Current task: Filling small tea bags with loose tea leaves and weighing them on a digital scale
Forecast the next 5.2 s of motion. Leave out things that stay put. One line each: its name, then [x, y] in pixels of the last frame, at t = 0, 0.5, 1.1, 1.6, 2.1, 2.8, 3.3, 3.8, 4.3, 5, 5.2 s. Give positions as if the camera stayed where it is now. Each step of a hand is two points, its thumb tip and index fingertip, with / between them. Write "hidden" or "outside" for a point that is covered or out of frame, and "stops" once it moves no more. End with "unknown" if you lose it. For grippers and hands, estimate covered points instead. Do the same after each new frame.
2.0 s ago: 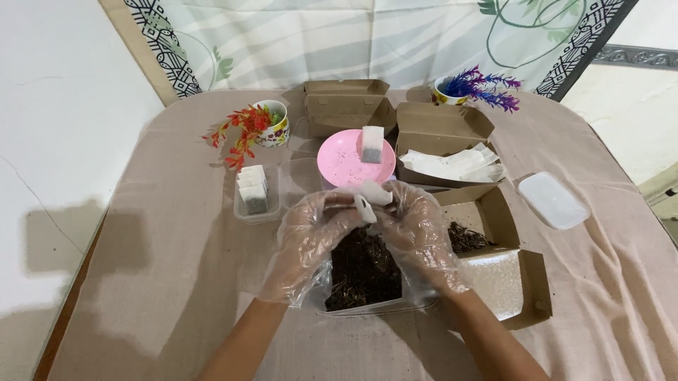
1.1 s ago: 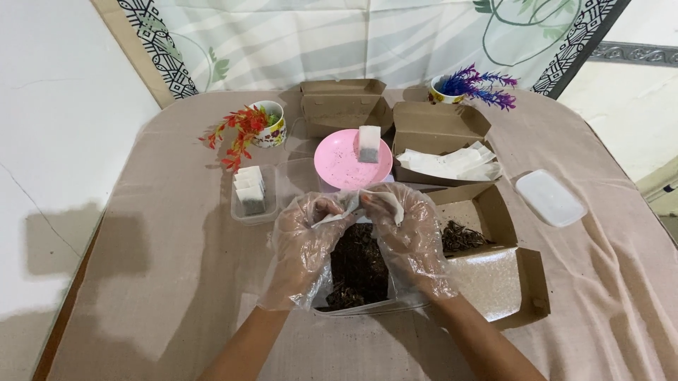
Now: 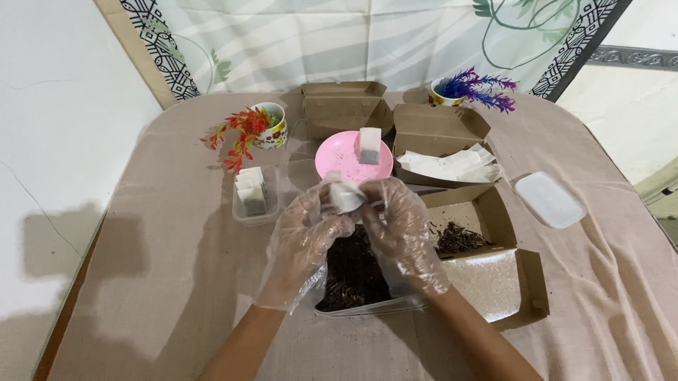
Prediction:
white filled tea bag: [343, 197] [346, 202] [348, 205] [359, 203] [348, 201] [352, 207] [348, 205] [361, 224] [365, 172] [334, 145] [334, 144]
left hand: [352, 214]/[344, 187] [350, 196]/[349, 208] [340, 199]/[349, 193] [360, 194]/[356, 207] [319, 212]/[331, 197] [355, 206]/[352, 195] [349, 204]/[348, 214] [366, 204]/[351, 237] [363, 227]/[362, 236] [339, 212]/[345, 220] [339, 213]/[339, 222]
right hand: [357, 199]/[360, 193] [345, 213]/[348, 216] [363, 210]/[354, 213] [362, 191]/[372, 199] [360, 208]/[372, 202] [346, 209]/[362, 204] [339, 222]/[356, 203] [405, 199]/[412, 187] [364, 166]/[371, 156] [355, 129]/[339, 128] [357, 119]/[345, 121]

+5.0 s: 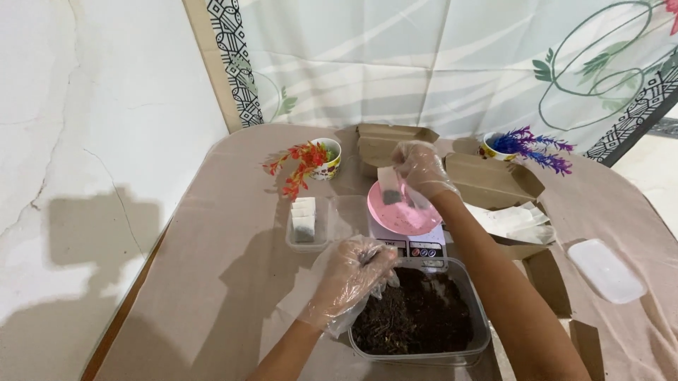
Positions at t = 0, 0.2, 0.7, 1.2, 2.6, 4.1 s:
left hand: [397, 254]/[400, 261] [397, 255]/[394, 263] [386, 257]/[395, 253] [393, 247]/[403, 246] [379, 209]/[393, 228] [376, 211]/[396, 229]
right hand: [410, 172]/[395, 170] [415, 164]/[403, 165] [390, 304]/[374, 277] [418, 292]/[413, 294] [431, 289]/[426, 295] [444, 303]/[441, 305]

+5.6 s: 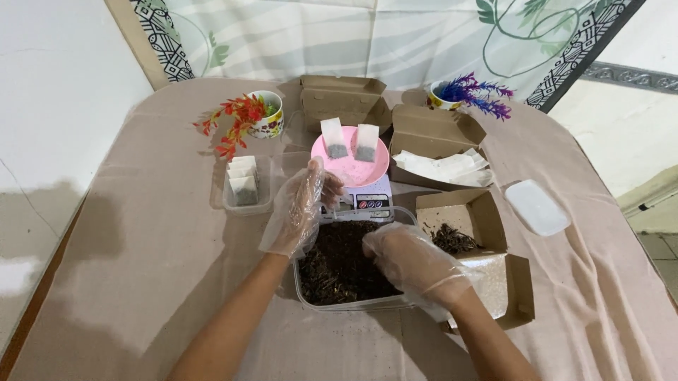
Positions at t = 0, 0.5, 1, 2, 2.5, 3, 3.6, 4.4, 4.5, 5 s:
right hand: [379, 257]/[370, 259] [417, 224]/[417, 229] [440, 212]/[434, 218] [359, 253]/[356, 256] [495, 211]/[487, 211] [361, 271]/[353, 263] [365, 249]/[356, 249] [348, 295]/[361, 285] [349, 289]/[342, 274] [428, 227]/[418, 231]

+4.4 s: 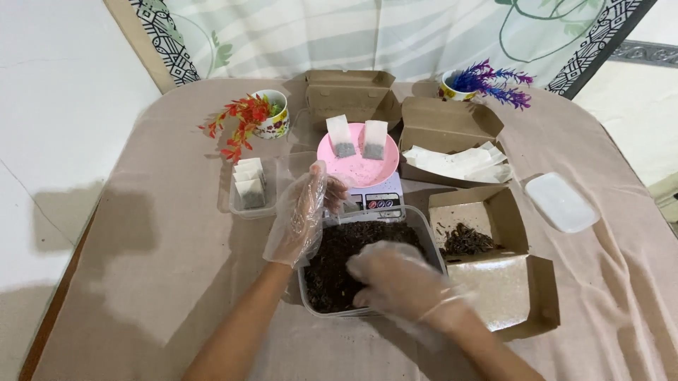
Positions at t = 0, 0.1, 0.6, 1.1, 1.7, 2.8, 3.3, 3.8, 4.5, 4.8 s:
left hand: [317, 167]/[344, 188] [317, 167]/[342, 186] [318, 170]/[342, 187] [315, 165]/[343, 189] [310, 143]/[342, 169] [311, 133]/[345, 153] [300, 136]/[338, 154] [298, 139]/[339, 155] [316, 139]/[340, 152] [379, 192]/[372, 199]
right hand: [355, 301]/[369, 291] [357, 295]/[349, 279] [438, 229]/[428, 234] [394, 268]/[397, 268] [338, 258]/[341, 269] [427, 229]/[415, 234] [394, 240]/[391, 242] [379, 246]/[376, 260] [386, 261]/[377, 262] [396, 250]/[379, 235]

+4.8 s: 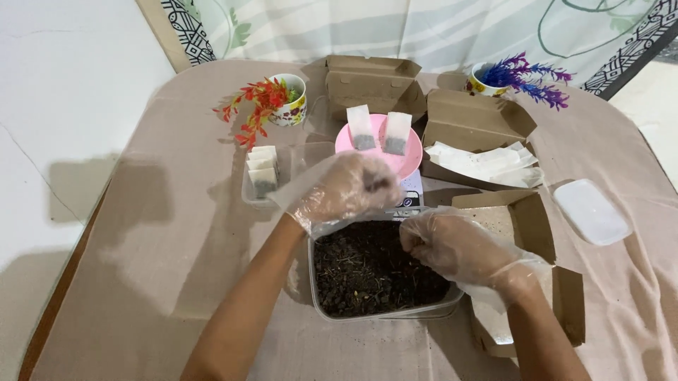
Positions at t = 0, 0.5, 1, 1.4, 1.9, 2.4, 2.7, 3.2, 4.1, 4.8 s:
left hand: [405, 189]/[396, 196] [372, 242]/[366, 235] [356, 246]/[359, 253] [361, 236]/[361, 238] [380, 244]/[381, 252] [365, 235]/[364, 246] [374, 221]/[374, 234] [388, 225]/[379, 233] [386, 207]/[398, 213] [363, 244]/[372, 255]
right hand: [418, 251]/[399, 234] [508, 227]/[506, 245] [419, 260]/[412, 266] [416, 247]/[401, 247] [479, 220]/[481, 238] [495, 234]/[485, 234] [415, 264]/[417, 264] [418, 242]/[403, 227] [404, 232]/[400, 239] [512, 216]/[493, 216]

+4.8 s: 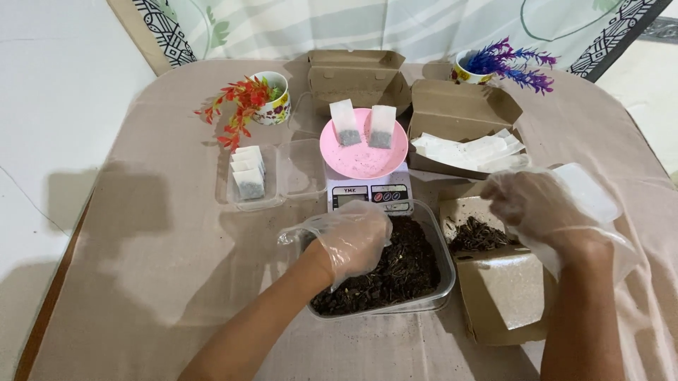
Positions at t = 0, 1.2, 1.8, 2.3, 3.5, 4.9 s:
left hand: [353, 240]/[361, 252] [368, 220]/[357, 233] [354, 197]/[358, 211] [338, 252]/[335, 247] [353, 238]/[352, 243] [363, 228]/[359, 237]
right hand: [500, 204]/[480, 206] [382, 228]/[375, 235] [424, 212]/[415, 215] [475, 224]/[453, 223] [416, 260]/[396, 248] [405, 240]/[406, 245]

